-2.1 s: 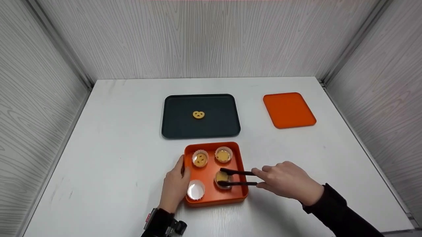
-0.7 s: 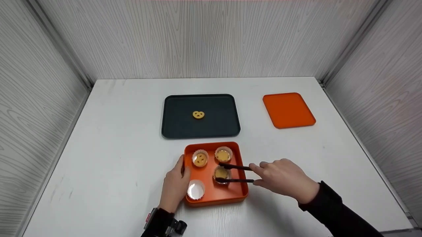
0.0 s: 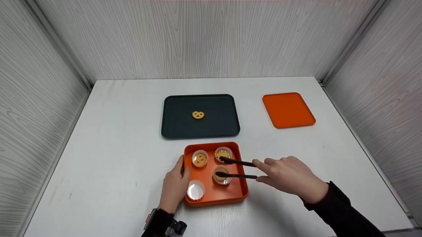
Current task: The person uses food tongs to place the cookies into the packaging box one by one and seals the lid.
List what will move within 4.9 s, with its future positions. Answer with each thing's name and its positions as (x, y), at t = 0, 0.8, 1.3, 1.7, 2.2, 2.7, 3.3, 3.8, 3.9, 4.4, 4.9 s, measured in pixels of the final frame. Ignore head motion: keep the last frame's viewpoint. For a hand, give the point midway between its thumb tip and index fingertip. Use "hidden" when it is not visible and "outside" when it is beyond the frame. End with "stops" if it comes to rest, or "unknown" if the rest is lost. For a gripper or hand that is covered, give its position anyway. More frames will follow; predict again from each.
black-tipped metal food tongs: (250, 170) (254, 157) (254, 155) (253, 150) (250, 141) (241, 133) (234, 128) (229, 124) (227, 124) (222, 122) (218, 119)
right hand: (254, 169) (258, 156) (259, 155) (256, 150) (252, 141) (242, 133) (233, 127) (227, 125) (226, 124) (222, 123) (217, 119)

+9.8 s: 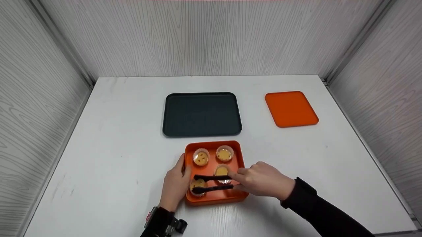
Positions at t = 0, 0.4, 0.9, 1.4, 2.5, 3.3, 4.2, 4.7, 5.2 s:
black-tipped metal food tongs: (229, 182) (228, 181) (229, 180) (235, 180) (264, 157) (273, 148) (267, 152) (263, 155) (262, 156)
right hand: (230, 180) (228, 179) (229, 178) (235, 178) (266, 155) (273, 147) (267, 150) (263, 151) (260, 151)

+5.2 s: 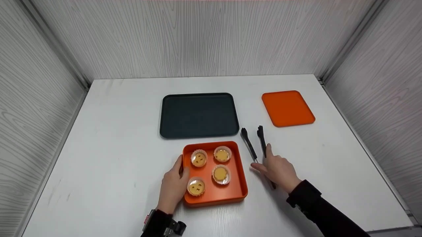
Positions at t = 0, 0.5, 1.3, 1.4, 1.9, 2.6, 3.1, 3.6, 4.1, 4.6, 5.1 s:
orange square box lid: (288, 109) (288, 109) (289, 110) (290, 112) (293, 117) (292, 110) (269, 121) (243, 139) (236, 145) (230, 143) (222, 137)
left hand: (183, 157) (183, 157) (183, 157) (183, 157) (183, 156) (185, 154) (183, 144) (209, 143) (210, 152) (204, 150) (195, 145)
right hand: (258, 151) (280, 130) (291, 127) (291, 129) (290, 131) (298, 119) (285, 123) (256, 129) (249, 127) (252, 116) (252, 126)

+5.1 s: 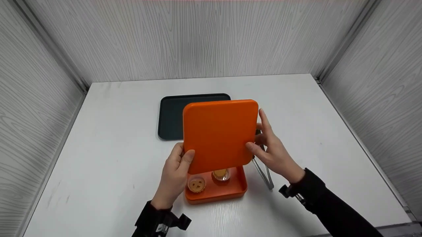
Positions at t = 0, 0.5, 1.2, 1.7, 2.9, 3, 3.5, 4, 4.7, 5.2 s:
orange square box lid: (220, 136) (215, 142) (215, 157) (213, 160) (214, 165) stops
left hand: (193, 145) (185, 138) (188, 152) (186, 154) (187, 160) (188, 160) (188, 162) (187, 159) (203, 157) (203, 158)
right hand: (250, 125) (241, 133) (234, 141) (231, 145) (232, 150) (233, 151) (234, 154) (237, 152) (219, 157) unknown

